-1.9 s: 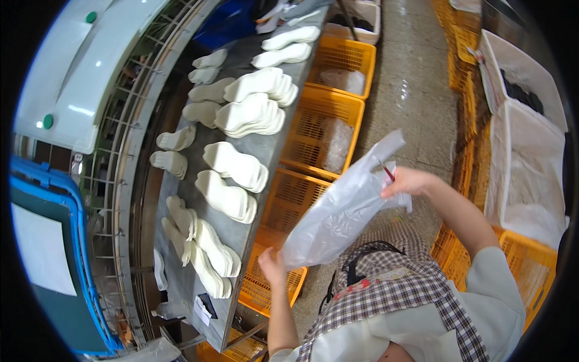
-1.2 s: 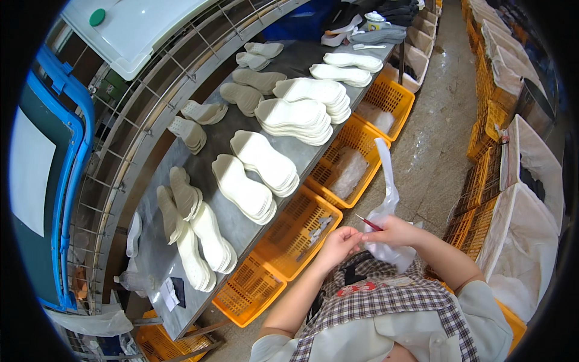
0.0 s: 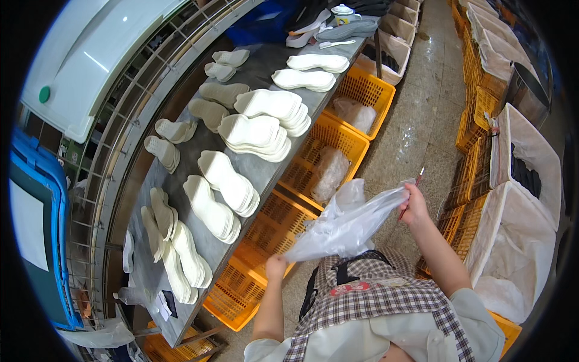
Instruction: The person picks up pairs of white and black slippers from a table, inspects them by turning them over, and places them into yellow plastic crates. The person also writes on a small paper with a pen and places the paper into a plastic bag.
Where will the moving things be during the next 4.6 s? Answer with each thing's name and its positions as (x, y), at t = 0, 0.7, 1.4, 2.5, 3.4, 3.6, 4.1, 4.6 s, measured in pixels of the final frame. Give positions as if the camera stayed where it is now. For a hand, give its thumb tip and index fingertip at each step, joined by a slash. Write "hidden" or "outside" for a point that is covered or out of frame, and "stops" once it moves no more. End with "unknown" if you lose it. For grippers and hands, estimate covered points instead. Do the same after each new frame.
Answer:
translucent plastic bag: (342, 226) (371, 192) (311, 298) (228, 332) stops
red pen: (412, 193) (374, 157) (316, 221) (190, 312) (177, 309) (166, 311) (168, 316) (175, 314)
white pad of printed forms: (161, 308) (161, 308) (161, 308) (163, 307) (168, 323) (174, 325) (180, 328) (181, 328)
left hand: (285, 260)/(285, 259) (325, 213)/(328, 206) (283, 349)/(276, 348) (175, 310)/(171, 312) (169, 335)/(172, 334) (186, 339)/(188, 340) (191, 341)/(182, 335) (189, 340)/(184, 335)
right hand: (407, 182)/(407, 184) (375, 161)/(382, 160) (308, 232)/(303, 231) (186, 316)/(186, 316) (175, 310)/(172, 307) (160, 310)/(164, 309) (170, 324)/(170, 323) (175, 320)/(176, 320)

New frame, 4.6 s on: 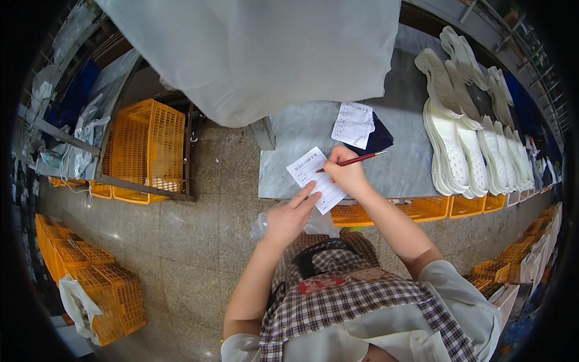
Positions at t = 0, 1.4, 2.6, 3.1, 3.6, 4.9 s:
red pen: (351, 161) (355, 165) (359, 171) stops
left hand: (307, 209)/(316, 197) (305, 208)/(317, 197) (305, 208)/(317, 197) (304, 208)/(316, 197) (300, 212)/(311, 200) (319, 202)/(313, 192)
right hand: (324, 162)/(333, 165) (325, 166)/(336, 171) (329, 174)/(341, 177) (332, 174)/(342, 176) (328, 183)/(337, 184) (329, 175)/(341, 178)

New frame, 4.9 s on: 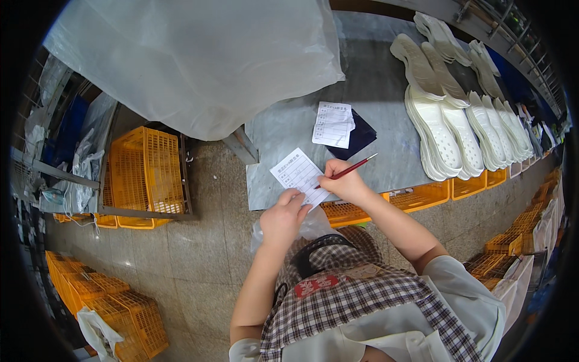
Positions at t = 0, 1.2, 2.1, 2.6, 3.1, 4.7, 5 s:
translucent plastic bag: (308, 226) (308, 226) (308, 226) (285, 234) (366, 237) (505, 203) (516, 182)
red pen: (346, 171) (354, 173) (333, 193) (315, 141) (348, 156) hidden hidden
small written paper slip: hidden hidden (286, 170) (243, 242) (369, 241) hidden hidden
left hand: (309, 207)/(302, 198) (308, 207)/(302, 199) (275, 186)/(276, 181) (239, 247)/(239, 245) (358, 240)/(359, 233) (504, 188)/(499, 187) (512, 183)/(505, 179)
right hand: (317, 179)/(329, 180) (327, 181)/(338, 183) (311, 179)/(309, 167) (330, 152)/(333, 139) (370, 259)/(365, 245) (507, 216)/(500, 217) (521, 126)/(517, 121)

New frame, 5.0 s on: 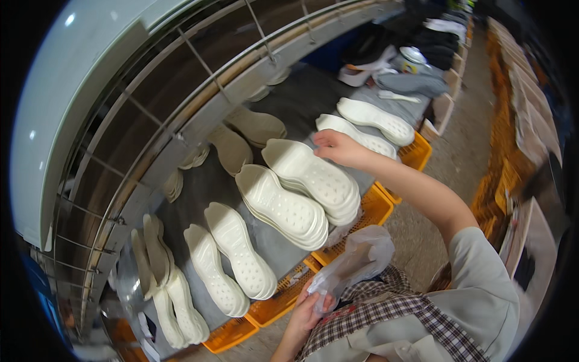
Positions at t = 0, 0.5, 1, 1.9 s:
translucent plastic bag: (353, 262) (361, 253) (388, 310) (385, 306)
stack of white slipper soles: (314, 176) (320, 186) (374, 252) hidden
left hand: (316, 294)/(320, 275) (351, 280)/(343, 273) (386, 332)/(370, 320) (390, 330)/(381, 329)
right hand: (314, 152)/(313, 143) (293, 158)/(290, 160) (377, 219)/(364, 201) (250, 176)/(254, 177)

